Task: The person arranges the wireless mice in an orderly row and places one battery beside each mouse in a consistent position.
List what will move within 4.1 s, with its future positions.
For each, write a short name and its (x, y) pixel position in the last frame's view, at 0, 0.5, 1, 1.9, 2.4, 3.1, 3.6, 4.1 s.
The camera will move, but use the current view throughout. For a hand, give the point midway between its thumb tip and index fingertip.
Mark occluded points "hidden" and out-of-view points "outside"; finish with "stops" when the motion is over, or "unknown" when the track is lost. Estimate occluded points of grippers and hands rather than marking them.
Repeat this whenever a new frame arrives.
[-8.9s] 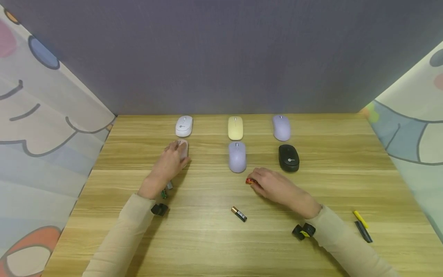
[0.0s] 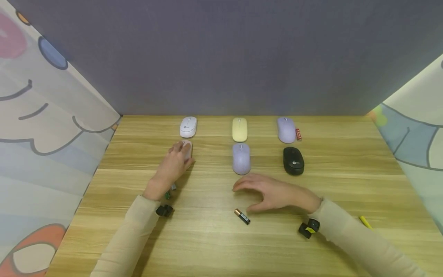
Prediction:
black and gold battery: (242, 216) (242, 216) (242, 216) (241, 217) (240, 199) (242, 176) (246, 160) (252, 149)

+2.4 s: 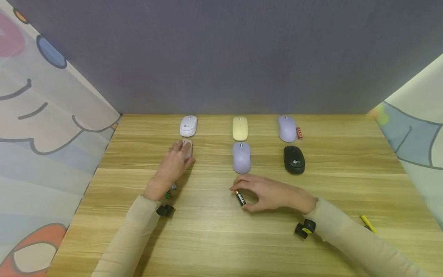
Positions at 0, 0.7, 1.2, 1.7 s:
black and gold battery: (240, 199) (243, 176) (246, 159) (253, 148)
right hand: (237, 204) (240, 179) (244, 160) (251, 148)

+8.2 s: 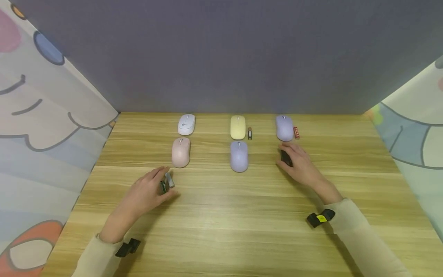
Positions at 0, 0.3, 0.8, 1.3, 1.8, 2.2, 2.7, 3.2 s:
green battery: (163, 187) (163, 187) (164, 187) (164, 188) (163, 188) (162, 186) (164, 168) (174, 146)
left hand: (168, 183) (165, 186) (164, 189) (162, 191) (161, 192) (159, 191) (160, 171) (170, 150)

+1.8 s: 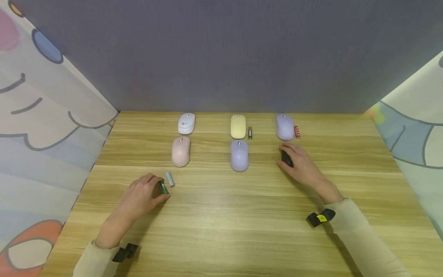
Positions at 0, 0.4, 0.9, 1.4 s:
green battery: (163, 188) (162, 186) (163, 167) (174, 145)
left hand: (160, 192) (159, 191) (160, 171) (170, 149)

